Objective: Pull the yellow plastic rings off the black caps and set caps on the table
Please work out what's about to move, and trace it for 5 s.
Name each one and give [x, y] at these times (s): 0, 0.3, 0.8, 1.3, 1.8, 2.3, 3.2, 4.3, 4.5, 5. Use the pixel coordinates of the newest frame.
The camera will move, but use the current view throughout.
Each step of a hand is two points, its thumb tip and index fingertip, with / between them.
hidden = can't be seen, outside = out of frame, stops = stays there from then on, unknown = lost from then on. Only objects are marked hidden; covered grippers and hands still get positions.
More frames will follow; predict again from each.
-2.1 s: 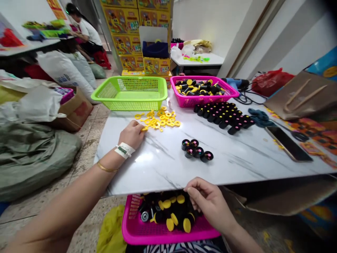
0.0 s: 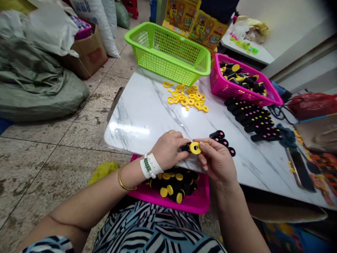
black tube cap: [215, 141] [215, 141] [215, 141] [215, 141] [215, 141] [215, 141] [215, 141] [213, 139] [197, 146] [183, 150]
yellow plastic ring: [195, 148] [192, 147] [196, 149] [188, 149] [193, 152] [191, 152] hidden hidden hidden hidden
yellow plastic ring: hidden hidden hidden hidden hidden hidden hidden [228, 172] [224, 175] [193, 150]
left hand: [190, 152]/[191, 147] [190, 152]/[190, 148] [195, 143]/[189, 149] [189, 155]/[194, 145] [192, 159]/[195, 155] [194, 158]/[194, 158] [187, 156]/[183, 143] [215, 145]/[214, 135] [202, 152]/[201, 144] [191, 156]/[190, 151]
right hand: [198, 143]/[193, 143] [194, 142]/[192, 142] [195, 142]/[195, 146] [205, 149]/[193, 149] [205, 149]/[200, 154] [196, 149]/[195, 150] [195, 179]/[189, 176] [230, 174]/[227, 169] [228, 173]/[225, 171] [196, 149]/[198, 153]

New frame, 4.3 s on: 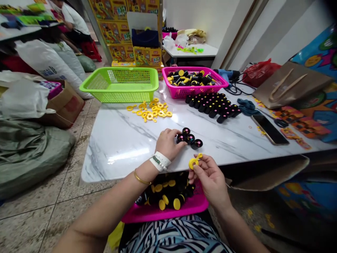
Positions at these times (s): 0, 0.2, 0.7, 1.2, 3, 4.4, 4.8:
black tube cap: [181, 138] [167, 151] [154, 160] [151, 162] hidden hidden hidden
yellow plastic ring: [194, 163] [191, 167] [159, 157] [158, 155] hidden hidden hidden
yellow plastic ring: hidden hidden hidden hidden hidden [193, 177] [183, 184]
left hand: [184, 143]/[180, 134] [172, 154]/[170, 147] [164, 162]/[162, 157] [160, 158]/[160, 163] [136, 117]/[137, 111] [181, 165]/[183, 147] [178, 136]/[183, 129]
right hand: [195, 164]/[195, 160] [191, 164]/[192, 164] [160, 155]/[164, 157] [159, 153]/[166, 150] [180, 179]/[176, 178] [195, 171]/[192, 166] [187, 177]/[182, 175]

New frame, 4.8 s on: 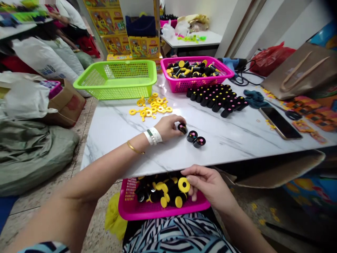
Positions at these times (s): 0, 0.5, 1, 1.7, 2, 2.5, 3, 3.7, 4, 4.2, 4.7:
black tube cap: [182, 129] [153, 161] [152, 163] [148, 164] [149, 161] [149, 166] [150, 168] hidden hidden hidden hidden
yellow plastic ring: [184, 185] [157, 166] [153, 161] [152, 160] [152, 158] [154, 161] [152, 165] hidden hidden hidden hidden
yellow plastic ring: [134, 112] [134, 112] [134, 112] [134, 112] [134, 112] [134, 112] [134, 112] [134, 112] [126, 121] [137, 138] [202, 173]
left hand: [179, 133]/[184, 125] [153, 167]/[155, 159] [154, 167]/[155, 161] [152, 167]/[154, 164] [151, 158]/[154, 162] [155, 167]/[154, 158] [154, 170]/[154, 160] [133, 118]/[130, 110] [127, 123]/[124, 121] [142, 141]/[138, 136] [189, 144]/[193, 124]
right hand: [188, 178]/[183, 176] [159, 161]/[159, 160] [155, 158]/[155, 155] [150, 159]/[154, 158] [149, 158]/[155, 158] [160, 157]/[159, 154] [144, 162]/[149, 158] [163, 187]/[161, 184] [167, 188]/[164, 186] [173, 179]/[169, 170] [202, 171]/[203, 168]

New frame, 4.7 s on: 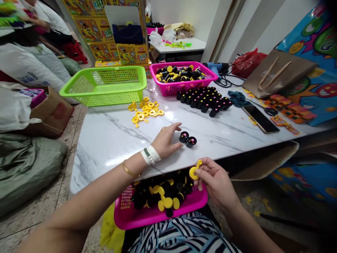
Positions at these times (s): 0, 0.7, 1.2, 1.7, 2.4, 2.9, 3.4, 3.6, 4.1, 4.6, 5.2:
black tube cap: [184, 137] [148, 166] [148, 169] [145, 170] [146, 168] [149, 169] [157, 197] hidden hidden hidden hidden
black tube cap: [191, 142] [191, 142] [191, 142] [191, 142] [191, 142] [191, 142] [188, 145] [165, 145] [148, 146] [151, 147] [152, 149]
yellow plastic ring: [195, 171] [146, 169] [144, 167] [143, 167] [142, 168] [146, 169] [159, 197] hidden hidden hidden hidden
yellow plastic ring: hidden hidden hidden hidden hidden hidden hidden hidden hidden [167, 123] [151, 147]
left hand: [181, 145]/[183, 126] [154, 169]/[154, 162] [154, 173]/[153, 162] [151, 169]/[156, 164] [154, 172]/[152, 160] [154, 169]/[154, 165] [158, 207]/[160, 189] [156, 187]/[154, 169] [153, 152]/[152, 142] [154, 152]/[153, 144] [157, 154]/[154, 151]
right hand: [194, 169]/[195, 166] [150, 163]/[158, 163] [148, 159]/[157, 159] [146, 161]/[151, 158] [147, 160]/[152, 160] [145, 165]/[150, 163] [189, 148]/[188, 138] [166, 149]/[161, 143] [158, 115]/[157, 111] [165, 127]/[167, 124] [146, 141]/[153, 145]

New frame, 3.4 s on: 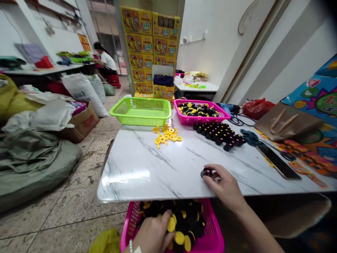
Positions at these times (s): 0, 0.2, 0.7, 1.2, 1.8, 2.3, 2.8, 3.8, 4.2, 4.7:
black tube cap: [206, 173] [185, 168] [169, 166] [171, 168] [172, 169] [172, 171] [175, 174] [173, 175] [174, 178] [182, 223]
yellow plastic ring: hidden hidden hidden [187, 147] [174, 167] [172, 169] [175, 169] [175, 172] [177, 175] [185, 222]
left hand: [169, 237]/[173, 216] [174, 210]/[174, 189] [173, 172]/[173, 163] [174, 173]/[173, 165] [177, 175]/[173, 171] [177, 175]/[172, 171] [176, 163]/[176, 171] [180, 177]/[178, 176] [182, 176]/[177, 178] [181, 224]/[184, 209]
right hand: [207, 176]/[207, 166] [186, 172]/[182, 165] [180, 139]/[179, 136] [185, 151]/[187, 149] [170, 161]/[174, 165] [170, 161]/[177, 166] [173, 161]/[177, 167] [178, 168]/[175, 168] [194, 173]/[192, 167] [198, 203]/[195, 198]

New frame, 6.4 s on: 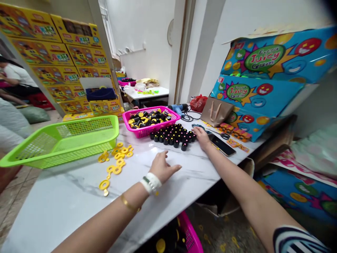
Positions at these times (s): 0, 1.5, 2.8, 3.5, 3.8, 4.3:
yellow plastic ring: [157, 193] hidden [146, 220] [152, 222] [137, 241] [139, 228]
bunch of black tube caps: [188, 139] [178, 156] [154, 177] stops
black tube cap: hidden hidden [136, 187] [124, 237] [123, 245] [125, 246]
left hand: [180, 166]/[169, 153] [183, 166]/[176, 155] [131, 214]/[136, 197] [129, 238]/[128, 221] [133, 244]/[130, 232] [134, 247]/[130, 240]
right hand: [194, 128]/[193, 128] [176, 149]/[176, 149] [149, 225]/[146, 214] [149, 228]/[150, 221] [126, 236]/[127, 233] [126, 230]/[125, 228]

